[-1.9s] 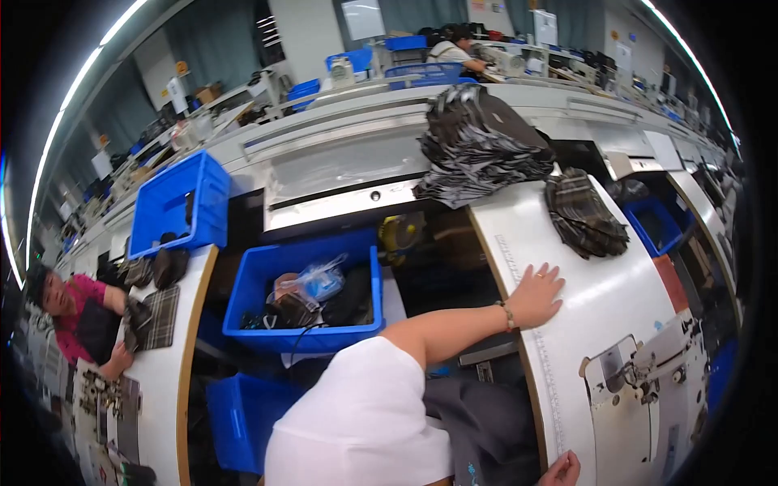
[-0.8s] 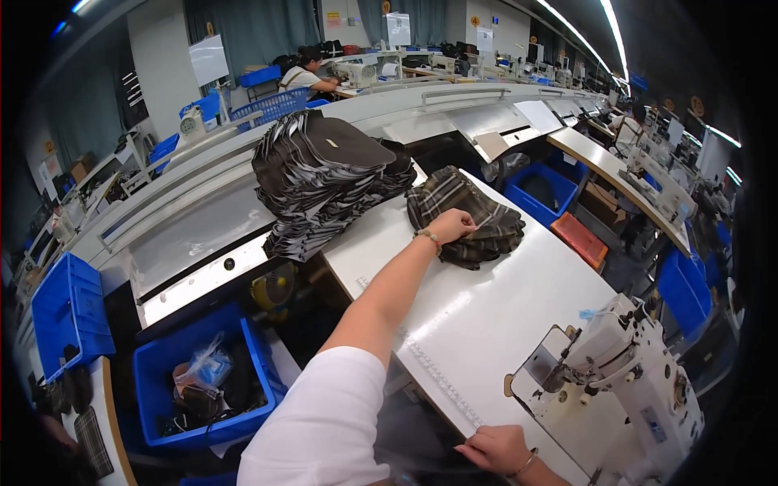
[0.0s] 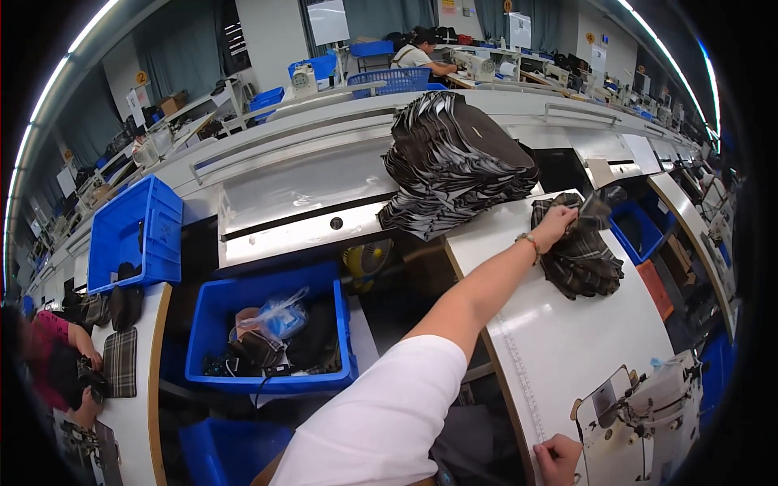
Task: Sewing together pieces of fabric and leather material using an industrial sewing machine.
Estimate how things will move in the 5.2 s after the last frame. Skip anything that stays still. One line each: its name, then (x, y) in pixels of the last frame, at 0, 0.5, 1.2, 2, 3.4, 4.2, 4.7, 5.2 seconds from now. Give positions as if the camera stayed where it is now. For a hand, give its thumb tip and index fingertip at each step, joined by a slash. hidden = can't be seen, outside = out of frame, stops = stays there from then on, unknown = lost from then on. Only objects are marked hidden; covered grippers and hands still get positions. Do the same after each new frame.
plaid fabric piece: (586, 219) (572, 378) (561, 371) (558, 374) (593, 380) (568, 421) (561, 410) (556, 406)
dark brown panel with gold tag: (489, 136) (489, 136) (497, 135) (494, 135) (552, 393) (528, 430) (521, 430) (519, 432)
left hand: (583, 214)/(581, 226) (559, 412)/(562, 399) (523, 163)/(518, 156) (495, 157)/(499, 156) (566, 399)/(605, 375) (532, 424)/(562, 402) (539, 424)/(543, 420) (536, 423)/(536, 415)
right hand: (536, 446)/(541, 452) (575, 431)/(577, 413) (563, 431)/(582, 405) (558, 432)/(561, 420) (552, 442)/(556, 441) (542, 461)/(544, 456) (541, 455)/(548, 456) (548, 447)/(554, 450)

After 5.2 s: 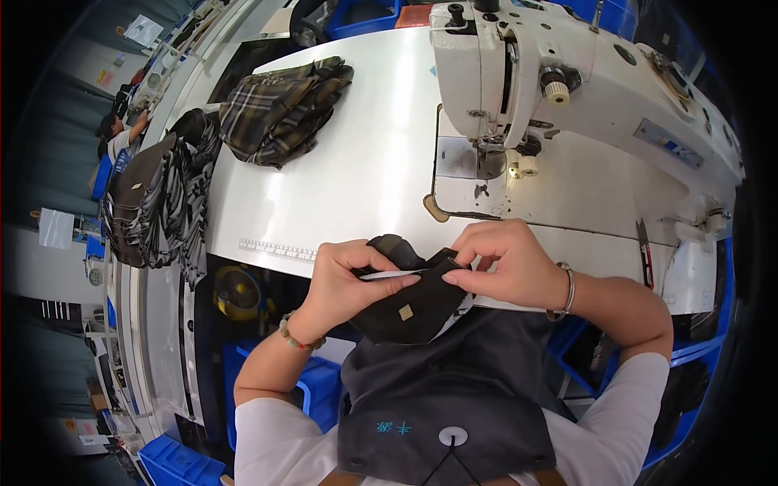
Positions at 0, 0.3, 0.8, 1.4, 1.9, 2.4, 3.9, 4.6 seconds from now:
plaid fabric piece: (395, 252) (398, 252) (397, 263) hidden hidden hidden (409, 217) (419, 216)
dark brown panel with gold tag: (407, 304) (409, 304) (409, 306) (409, 307) (406, 299) (402, 294) (392, 178) (392, 175)
left hand: (408, 280)/(397, 276) (410, 279)/(391, 281) (433, 281)/(412, 267) (429, 280)/(405, 269) (424, 270)/(417, 260) (404, 246)/(394, 242) (461, 148)/(473, 134) (435, 152)/(447, 132)
right hand: (452, 282)/(465, 273) (453, 280)/(470, 276) (453, 282)/(477, 278) (452, 281)/(474, 279) (453, 285)/(469, 282) (454, 274)/(472, 273) (488, 209)/(475, 177) (487, 210)/(474, 184)

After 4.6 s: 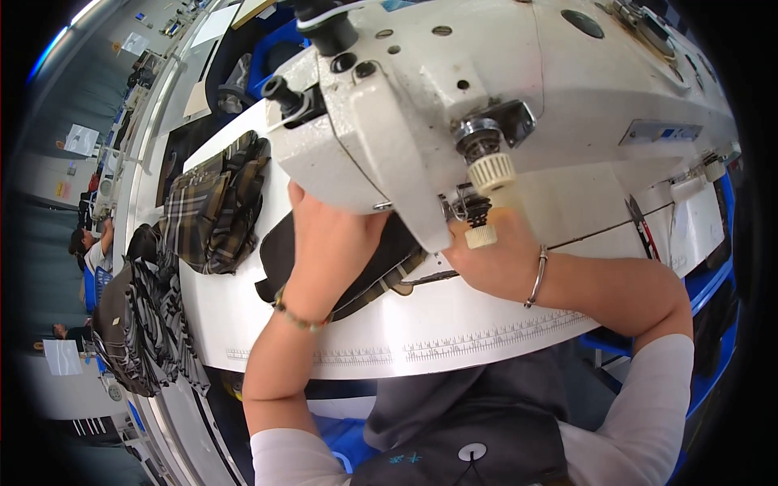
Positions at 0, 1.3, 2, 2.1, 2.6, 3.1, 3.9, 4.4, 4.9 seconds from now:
plaid fabric piece: (383, 286) (377, 297) hidden hidden hidden hidden (385, 348) (391, 341) (388, 360)
dark brown panel with gold tag: (340, 253) (325, 252) (329, 257) (330, 258) (333, 263) (331, 258) (351, 276) (351, 276) (365, 265)
left hand: (376, 212)/(381, 185) (415, 236)/(406, 226) (408, 261)/(421, 245) (406, 258)/(418, 241) (407, 276)/(420, 260) (412, 249)/(418, 230) (413, 264)/(411, 260) (409, 259)/(416, 242) (401, 307)/(423, 251)
right hand: (455, 249)/(432, 226) (449, 284)/(428, 263) (451, 302)/(438, 277) (450, 303)/(438, 277) (450, 302)/(444, 282) (449, 278)/(432, 255) (437, 320)/(429, 278) (439, 298)/(440, 269) (430, 302)/(428, 282)

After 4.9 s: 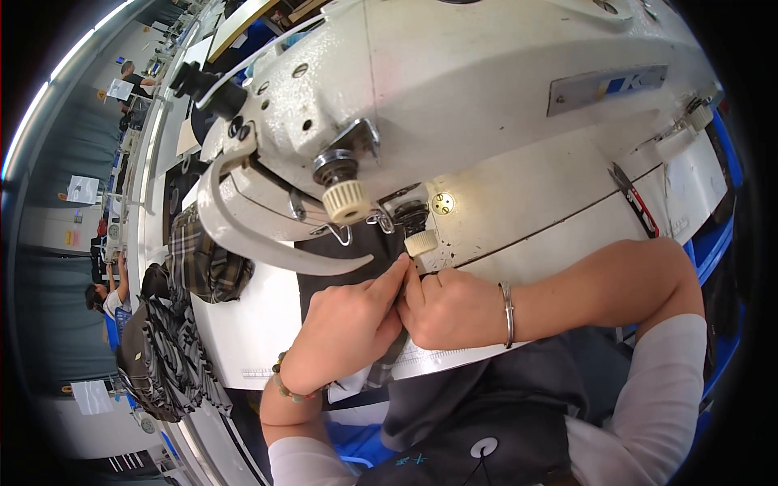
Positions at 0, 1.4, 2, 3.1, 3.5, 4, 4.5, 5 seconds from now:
dark brown panel with gold tag: (350, 277) (362, 286) (351, 268) (345, 262) (327, 249) (324, 238) (314, 236) (314, 246)
left hand: (390, 312)/(404, 256) (409, 327)/(418, 274) (403, 289)/(411, 256) (407, 301)/(418, 276) (401, 266)/(404, 249) (377, 249)/(381, 233) (389, 249)/(392, 237) (394, 275)/(402, 258)
right hand: (420, 304)/(415, 285) (448, 339)/(441, 314) (443, 317)/(433, 289) (442, 323)/(439, 308) (432, 285)/(432, 274) (428, 284)/(430, 275) (433, 297)/(423, 279) (433, 300)/(418, 278)

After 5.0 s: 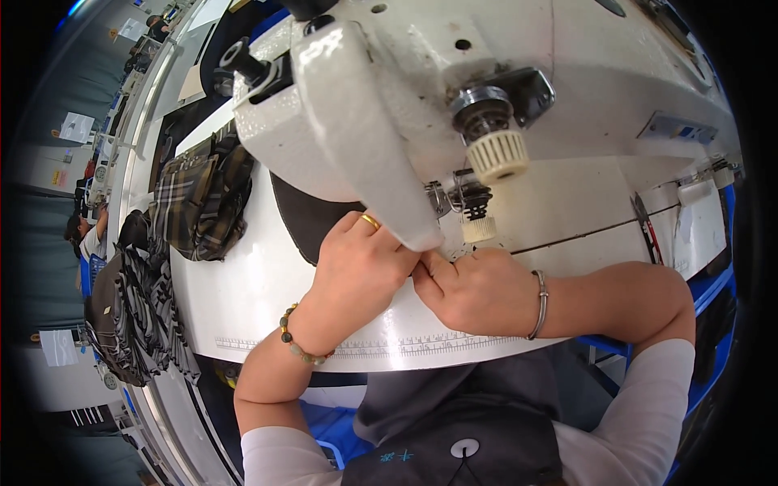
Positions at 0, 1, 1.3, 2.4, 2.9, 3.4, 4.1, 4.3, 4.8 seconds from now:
dark brown panel with gold tag: (322, 213) (322, 202) (320, 197) (322, 226) (316, 212) (375, 326) (376, 340) stops
left hand: (404, 258)/(417, 242) (394, 231)/(414, 211) (395, 238)/(415, 211) (418, 264)/(428, 237) (414, 237)/(419, 212) (383, 283)/(357, 264) (388, 274)/(378, 256) (385, 272)/(373, 256) (384, 281)/(376, 265)
right hand: (439, 291)/(428, 266) (442, 269)/(434, 251) (437, 271)/(418, 249) (450, 293)/(439, 277) (442, 265)/(433, 245) (420, 296)/(442, 260) (424, 287)/(436, 259) (427, 290)/(438, 263) (424, 291)/(441, 274)

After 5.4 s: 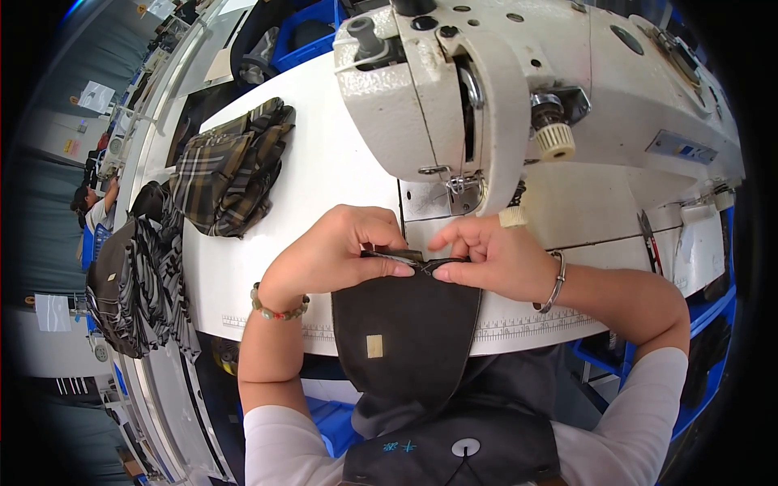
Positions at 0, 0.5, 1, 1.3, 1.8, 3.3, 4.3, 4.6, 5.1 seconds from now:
dark brown panel with gold tag: (405, 334) (411, 335) (392, 321) (382, 320) (350, 243) (355, 197) (351, 216) (383, 260) (389, 259)
left hand: (406, 275)/(397, 260) (425, 275)/(420, 257) (417, 266)/(421, 259) (420, 254)/(420, 249) (422, 230)/(433, 196) (421, 212)/(428, 194) (425, 231)/(437, 205) (436, 264)/(445, 221) (431, 362)/(433, 316)
right hand: (441, 275)/(450, 267) (444, 275)/(452, 271) (454, 250)/(444, 238) (461, 271)/(436, 267) (464, 252)/(450, 235) (469, 255)/(454, 228) (474, 266)/(456, 241) (476, 272)/(462, 250) (477, 289)/(473, 276)

